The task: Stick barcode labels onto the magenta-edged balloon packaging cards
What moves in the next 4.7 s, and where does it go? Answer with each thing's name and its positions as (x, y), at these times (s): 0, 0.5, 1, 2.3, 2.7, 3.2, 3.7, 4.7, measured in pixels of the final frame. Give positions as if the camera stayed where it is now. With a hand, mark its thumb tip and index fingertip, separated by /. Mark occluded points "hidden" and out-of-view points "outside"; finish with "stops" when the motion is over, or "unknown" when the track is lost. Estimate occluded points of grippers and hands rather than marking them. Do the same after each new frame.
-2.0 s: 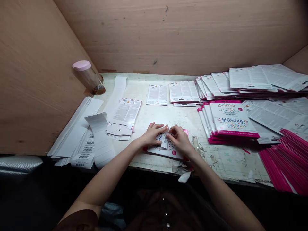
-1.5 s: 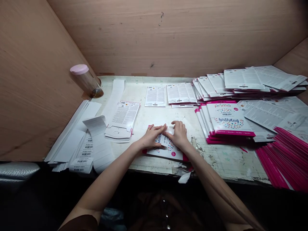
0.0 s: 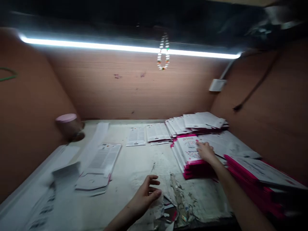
bunch of white paper strips: hidden hidden hidden (33, 186) (32, 186) (44, 194) (121, 189) (128, 192)
left hand: (162, 188)/(158, 178) (87, 193)/(86, 184) (61, 201)/(49, 195) (38, 202)/(27, 200) (32, 200)/(29, 199) (46, 183)/(45, 184) (115, 180)/(126, 174) (135, 182)/(133, 178)

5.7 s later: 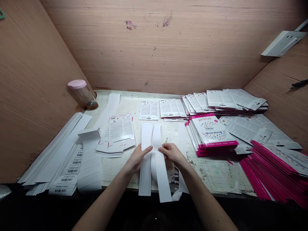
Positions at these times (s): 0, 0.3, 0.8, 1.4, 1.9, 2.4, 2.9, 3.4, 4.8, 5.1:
bunch of white paper strips: (146, 159) (144, 159) (134, 154) (131, 154) (126, 155) (123, 153) stops
white paper strip: (160, 162) (172, 157) (176, 146) stops
barcode label backing strip: (90, 160) (90, 160) (90, 160) (90, 160) (90, 160) (90, 160) (90, 160) (73, 196) (52, 191) (72, 177)
left hand: (154, 148)/(151, 144) (153, 150)/(147, 144) (141, 145)/(136, 141) (138, 144)/(133, 141) (131, 144)/(127, 137) (90, 161)/(75, 157) (71, 194)/(71, 194) outside outside/(18, 204) (11, 194)/(29, 187)
right hand: (160, 148)/(162, 152) (173, 147)/(175, 144) (163, 146)/(164, 150) (151, 148)/(153, 150) (141, 146)/(143, 148) (141, 156)/(139, 154) (117, 200)/(117, 202) outside (48, 215)/outside outside

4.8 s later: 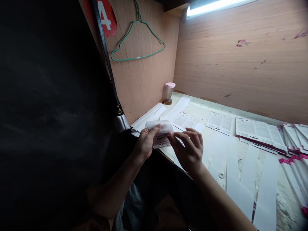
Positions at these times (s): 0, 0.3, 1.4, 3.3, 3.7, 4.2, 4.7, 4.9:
barcode label backing strip: (160, 133) (162, 134) (162, 134) (163, 129) (165, 132) (166, 133) (165, 129) (165, 131)
barcode label: hidden (156, 152) (143, 139) (143, 136) (144, 139) (147, 139) (144, 133) (143, 134)
barcode label: hidden hidden hidden hidden hidden (170, 138) (143, 174) (142, 175)
left hand: (162, 125)/(164, 125) (158, 121)/(160, 123) (168, 126)/(167, 126) (161, 121)/(159, 123) (167, 125)/(169, 127) (170, 127)/(169, 128) (162, 120)/(163, 121) (164, 121)/(165, 123)
right hand: (173, 138)/(168, 136) (171, 149)/(170, 150) (176, 142)/(171, 140) (153, 156)/(160, 148) (173, 136)/(174, 132) (178, 140)/(175, 141) (143, 172)/(151, 174) (172, 149)/(175, 141)

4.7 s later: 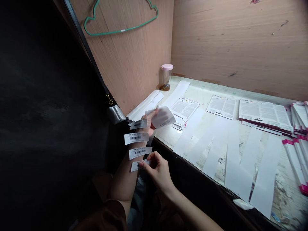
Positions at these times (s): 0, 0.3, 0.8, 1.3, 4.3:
bundle of magenta-edged cards: (265, 114) (265, 114) (265, 114) (265, 114) outside
barcode label: hidden hidden (166, 127) (157, 162) hidden
left hand: (158, 109)/(158, 110) (159, 110)/(160, 111) (168, 116)/(169, 118) (159, 110)/(159, 112) (221, 141)/(215, 131)
right hand: (139, 165)/(148, 165) (169, 139)/(172, 131) (174, 128)/(171, 127) (165, 160)/(169, 162) outside

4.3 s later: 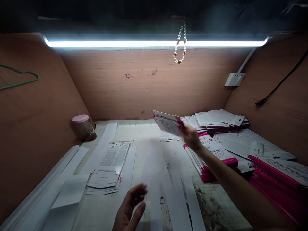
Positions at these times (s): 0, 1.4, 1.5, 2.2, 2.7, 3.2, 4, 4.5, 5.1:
bundle of magenta-edged cards: (169, 123) (189, 208) (178, 196) (169, 181) (168, 181) (169, 180) (169, 180) (169, 179) (167, 182)
white paper strip: (166, 189) (166, 189) (166, 189) (166, 189) (166, 157) (171, 186) (178, 212) (177, 213) (173, 187)
barcode label: hidden outside outside (145, 203) (144, 204) (148, 201) hidden hidden hidden
barcode label: hidden hidden hidden (136, 224) (135, 223) (140, 220) (140, 217) (141, 219) (140, 222)
left hand: (144, 198)/(141, 181) (163, 208)/(158, 200) (160, 199)/(151, 184) (166, 209)/(163, 180) (165, 208)/(163, 180) (165, 205)/(165, 174) (166, 204)/(167, 177) (166, 206)/(167, 177) (167, 209)/(167, 179)
right hand: (179, 129)/(175, 125) (200, 205)/(202, 196) (190, 190)/(195, 178) (162, 154)/(161, 148) (161, 154)/(159, 148) (171, 187)/(168, 190) outside/(177, 228) (186, 224)/(179, 226) (166, 182)/(170, 184)

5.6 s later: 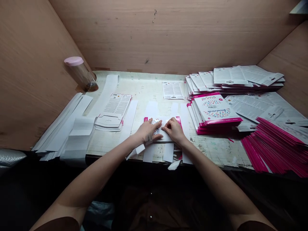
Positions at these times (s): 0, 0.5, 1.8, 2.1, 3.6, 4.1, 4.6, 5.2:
bundle of magenta-edged cards: (163, 130) (164, 129) (163, 132) (161, 129) (140, 86) stops
bundle of magenta-edged cards: (229, 76) (229, 76) (229, 76) (229, 76) (231, 74) (236, 59) (191, 113) (181, 138)
barcode label: (147, 138) hidden hidden (136, 115) hidden hidden hidden hidden
barcode label: (140, 149) (142, 148) (144, 133) (131, 128) hidden hidden hidden hidden
left hand: (162, 138)/(162, 122) (160, 136)/(160, 127) (162, 128)/(160, 117) (157, 113)/(154, 111) unknown
right hand: (162, 128)/(165, 129) (156, 149)/(154, 153) (166, 142)/(164, 133) (173, 138)/(171, 128) (233, 88)/(228, 77) (238, 64)/(230, 61) (209, 120)/(207, 116) (193, 147)/(196, 137)

